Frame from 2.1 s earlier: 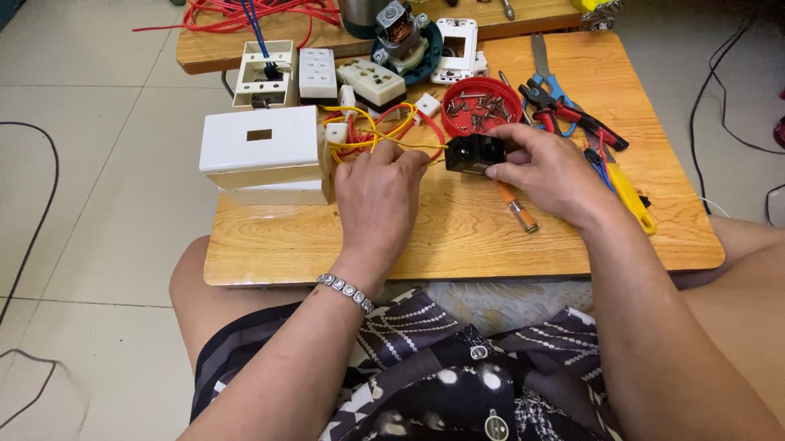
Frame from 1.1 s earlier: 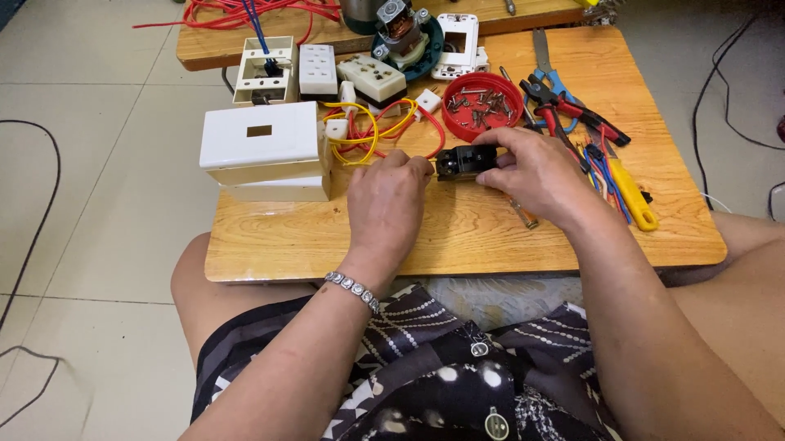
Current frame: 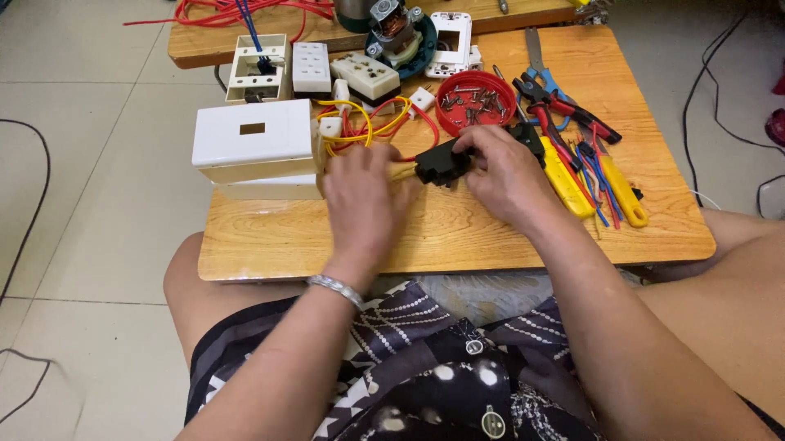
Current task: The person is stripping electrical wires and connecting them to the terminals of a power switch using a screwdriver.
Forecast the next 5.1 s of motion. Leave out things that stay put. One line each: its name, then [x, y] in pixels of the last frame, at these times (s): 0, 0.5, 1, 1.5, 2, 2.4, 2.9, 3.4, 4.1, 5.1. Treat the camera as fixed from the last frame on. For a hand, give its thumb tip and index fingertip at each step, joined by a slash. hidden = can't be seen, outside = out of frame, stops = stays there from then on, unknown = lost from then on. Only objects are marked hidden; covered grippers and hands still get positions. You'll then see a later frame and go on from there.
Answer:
small orange tester screwdriver: hidden hidden hidden [491, 162] [505, 188] [474, 171] [476, 159] [480, 146] [486, 143] [476, 185]
left hand: [413, 188]/[399, 166] [412, 182]/[407, 170] [411, 177]/[412, 151] [414, 180]/[421, 165] [414, 177]/[420, 164] [412, 174]/[419, 168] [411, 175]/[421, 151] [419, 177]/[425, 152] [427, 179]/[447, 132] [416, 178]/[437, 131]
right hand: [475, 180]/[457, 151] [484, 170]/[464, 141] [485, 165]/[461, 138] [502, 173]/[492, 152] [512, 202]/[504, 192] [463, 188]/[472, 167] [458, 183]/[462, 165] [461, 167]/[458, 153] [466, 164]/[464, 150] [482, 201]/[480, 194]

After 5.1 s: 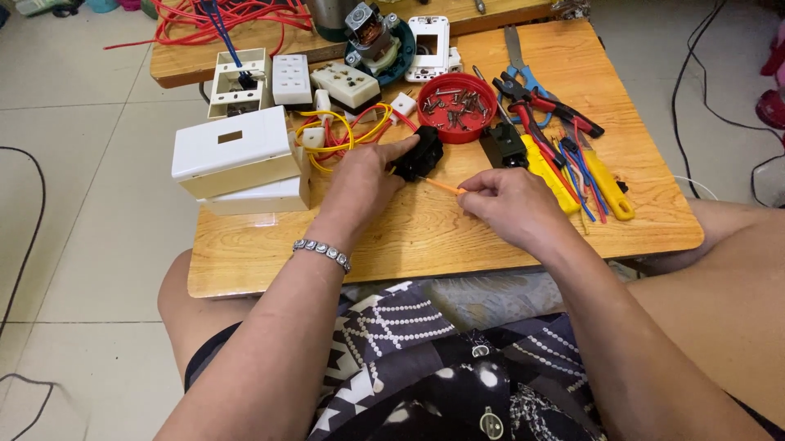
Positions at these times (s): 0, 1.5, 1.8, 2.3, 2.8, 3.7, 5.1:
right hand: [463, 204]/[463, 196] [460, 195]/[456, 196] [457, 205]/[462, 191] [456, 208]/[459, 193] [457, 205]/[455, 192] [447, 197]/[447, 189] [444, 182]/[441, 198]

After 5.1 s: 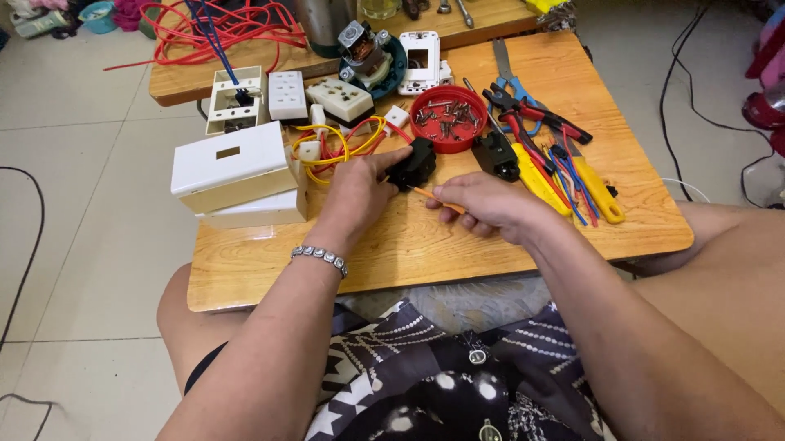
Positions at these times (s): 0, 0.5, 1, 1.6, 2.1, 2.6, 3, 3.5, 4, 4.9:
small orange tester screwdriver: [448, 205] [423, 189] [413, 185] [406, 190] [407, 187] [423, 199] [472, 206] stops
large yellow and red screwdriver: [527, 168] [527, 168] [527, 168] [527, 168] [527, 168] [527, 168] [527, 168] [512, 157] [494, 196] [531, 232]
left hand: [397, 189]/[411, 146] [395, 190]/[409, 149] [396, 189]/[411, 147] [395, 191]/[408, 150] [393, 189]/[407, 149] [394, 189]/[406, 150] [385, 193]/[402, 154] [388, 198]/[405, 154] [381, 192]/[400, 152] [380, 187]/[404, 154]
right hand: [436, 192]/[433, 207] [436, 197]/[432, 204] [434, 201]/[430, 208] [431, 198]/[426, 208] [434, 197]/[426, 198] [439, 211]/[437, 215] [463, 176]/[458, 170] [517, 175]/[533, 161] [509, 210]/[517, 210] [531, 246]/[534, 253]

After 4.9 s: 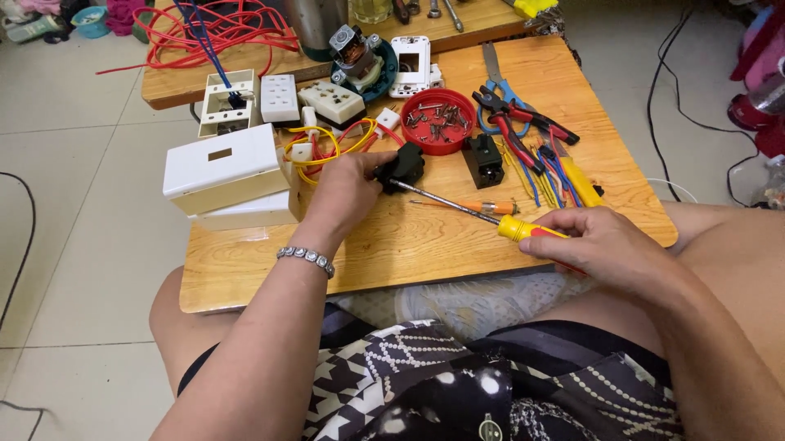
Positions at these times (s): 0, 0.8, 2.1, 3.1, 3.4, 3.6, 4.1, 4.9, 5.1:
large yellow and red screwdriver: [513, 228] [497, 240] [491, 259] [492, 263] [493, 265] [484, 275] [477, 275] [486, 272] [482, 267]
left hand: [371, 188]/[396, 155] [368, 183]/[384, 170] [377, 177]/[379, 166] [384, 180]/[378, 169] [381, 180]/[379, 170] [382, 185]/[378, 173] [377, 186]/[374, 177] [382, 174]/[376, 173] [368, 166]/[371, 167]
right hand: [520, 244]/[523, 252] [507, 275]/[509, 239] [488, 279]/[474, 282] [489, 290]/[466, 293] [500, 290]/[468, 301] [491, 297]/[459, 306] [490, 287]/[457, 301] [487, 293]/[481, 271] [483, 289]/[483, 262]

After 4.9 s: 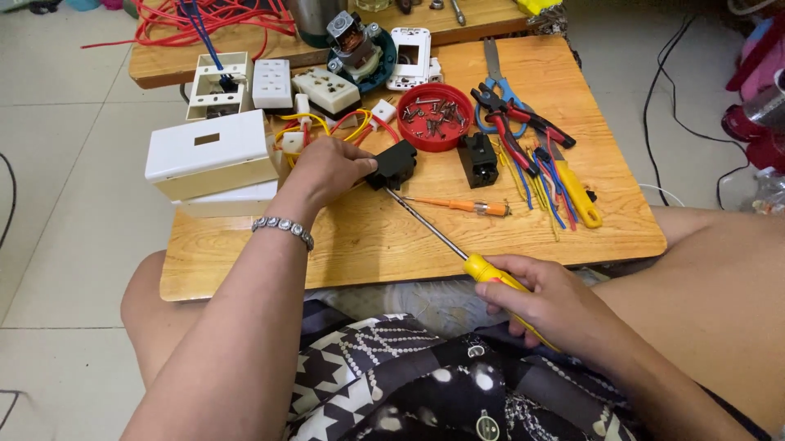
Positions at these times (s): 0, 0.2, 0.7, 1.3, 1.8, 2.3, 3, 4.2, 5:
black circuit breaker switch: [391, 164] [389, 162] [387, 162] [391, 165] [394, 164] [391, 166] [392, 171] [369, 120] [382, 122]
pair of short yellow wires: hidden [349, 186] [345, 189] [348, 190] hidden hidden hidden [409, 197] [436, 157]
large yellow and red screwdriver: [478, 267] [473, 260] [471, 264] [475, 260] [472, 263] [456, 272] [471, 269] [495, 138] [492, 138]
left hand: [376, 163]/[371, 163] [363, 155]/[365, 156] [359, 153]/[360, 156] [368, 161]/[370, 160] [377, 157]/[368, 160] [374, 156]/[362, 161] [381, 164]/[369, 170] [390, 134]/[383, 141] [387, 118]/[387, 121]
right hand: [479, 288]/[474, 266] [476, 284]/[477, 256] [477, 288]/[477, 260] [480, 280]/[483, 247] [469, 291]/[474, 266] [453, 294]/[461, 267] [466, 287]/[472, 280] [504, 153]/[512, 129] [447, 171]/[446, 165]

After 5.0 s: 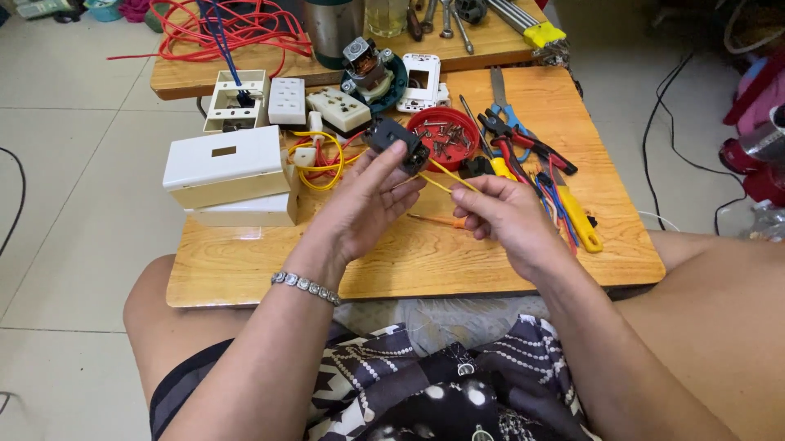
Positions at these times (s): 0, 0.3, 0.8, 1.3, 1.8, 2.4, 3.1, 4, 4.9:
black circuit breaker switch: [396, 145] [396, 159] [387, 165] [361, 159] [381, 166] [374, 174] [372, 174] [382, 178] [365, 188]
pair of short yellow wires: [445, 180] [445, 185] [449, 183] [433, 142] [380, 99] [334, 119] [324, 122] [355, 117] [356, 121]
small orange tester screwdriver: [444, 222] [444, 222] [444, 222] [444, 222] [441, 222] [438, 188] [440, 202] [469, 229] [410, 221]
red round lid of screws: [442, 137] [442, 137] [442, 137] [442, 137] [442, 137] [442, 137] [441, 160] [441, 176] [441, 176]
black circuit breaker switch: [476, 169] [476, 169] [476, 169] [476, 169] [476, 169] [476, 169] [490, 182] hidden [501, 206]
left hand: [403, 141]/[399, 143] [374, 133]/[396, 155] [366, 137]/[380, 160] [337, 151]/[348, 168] [378, 169]/[377, 171] [380, 173]/[373, 164] [379, 175]/[372, 162] [385, 176]/[371, 159] [355, 166]/[370, 171]
right hand: [455, 194]/[454, 188] [457, 197]/[455, 190] [482, 174]/[476, 185] [468, 206]/[464, 202] [458, 215]/[453, 207] [451, 212]/[445, 198] [444, 209]/[450, 189] [475, 204]/[475, 198] [421, 227]/[408, 211]

